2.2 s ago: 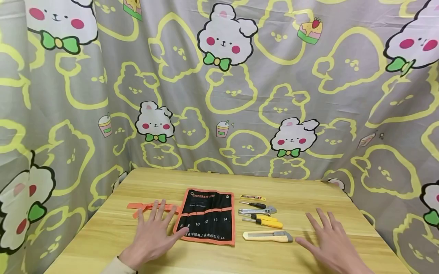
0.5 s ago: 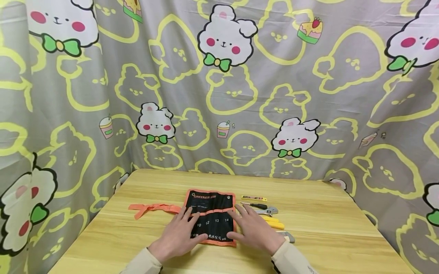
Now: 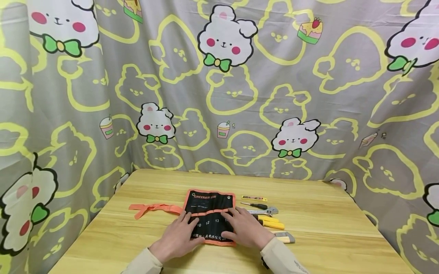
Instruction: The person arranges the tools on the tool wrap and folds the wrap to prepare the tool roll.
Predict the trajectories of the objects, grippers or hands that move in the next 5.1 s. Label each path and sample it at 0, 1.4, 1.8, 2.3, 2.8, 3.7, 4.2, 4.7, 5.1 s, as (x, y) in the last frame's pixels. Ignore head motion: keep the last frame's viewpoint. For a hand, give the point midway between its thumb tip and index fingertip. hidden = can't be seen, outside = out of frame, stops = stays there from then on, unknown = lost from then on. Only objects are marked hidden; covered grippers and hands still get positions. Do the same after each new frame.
black tool wrap with orange trim: (209, 217) (205, 218) (205, 218) (204, 219) (204, 220) stops
left hand: (202, 232) (196, 232) (198, 233) (197, 234) (198, 236) (193, 235) (199, 236) (202, 243) (199, 241)
right hand: (221, 226) (214, 233) (214, 232) (214, 229) (215, 231) (212, 236) (213, 229) (213, 233) (211, 236)

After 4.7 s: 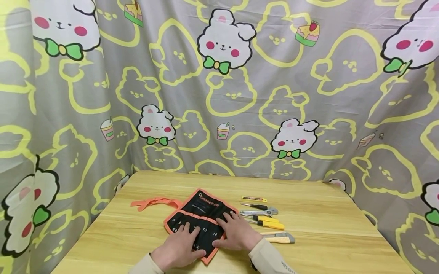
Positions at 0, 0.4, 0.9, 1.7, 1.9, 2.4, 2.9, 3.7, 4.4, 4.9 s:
left hand: (202, 244) (199, 241) (195, 238) (201, 245) stops
right hand: (214, 233) (212, 237) (211, 244) (212, 233) (212, 234) (213, 238) (214, 241) (251, 233) (282, 240) (282, 244)

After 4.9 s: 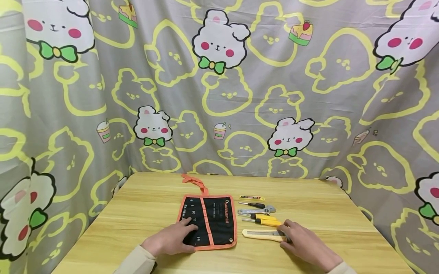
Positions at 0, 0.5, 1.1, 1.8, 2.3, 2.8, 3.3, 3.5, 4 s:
cream utility knife with gray end: (267, 235) (264, 234) (262, 228) (255, 234) (251, 235) (244, 240) (237, 241) (235, 241) (230, 241)
right hand: (279, 241) (279, 241) (279, 233) (269, 235) (263, 236) (258, 240) (253, 242) (250, 242) (246, 243)

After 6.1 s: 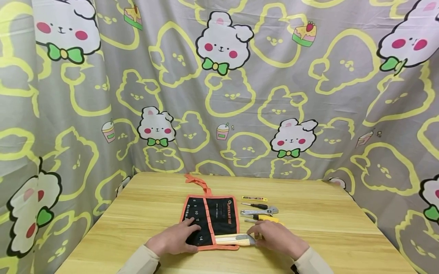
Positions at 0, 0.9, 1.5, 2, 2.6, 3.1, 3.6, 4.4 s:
cream utility knife with gray end: (232, 240) (229, 240) (226, 239) (225, 240) stops
right hand: (252, 244) (247, 245) (242, 245) (240, 244) (238, 245) stops

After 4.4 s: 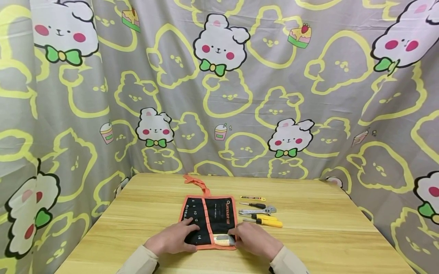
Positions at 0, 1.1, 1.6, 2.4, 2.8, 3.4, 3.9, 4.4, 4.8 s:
right hand: (233, 244) (230, 245) (228, 245) (225, 245) (224, 245) (238, 239) (269, 225) (277, 227) (277, 229)

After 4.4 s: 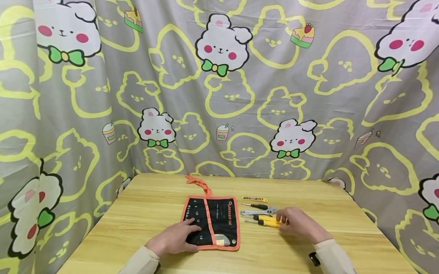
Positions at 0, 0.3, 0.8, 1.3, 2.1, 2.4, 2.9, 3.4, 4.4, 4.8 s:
yellow-handled screwdriver: (268, 223) (269, 223) (269, 225) (268, 225) (264, 226) (263, 226) (258, 227) (254, 228) (247, 229) (244, 228)
right hand: (279, 229) (280, 230) (281, 232) (280, 232) (277, 232) (274, 232) (269, 231) (265, 231) (259, 232) (253, 231)

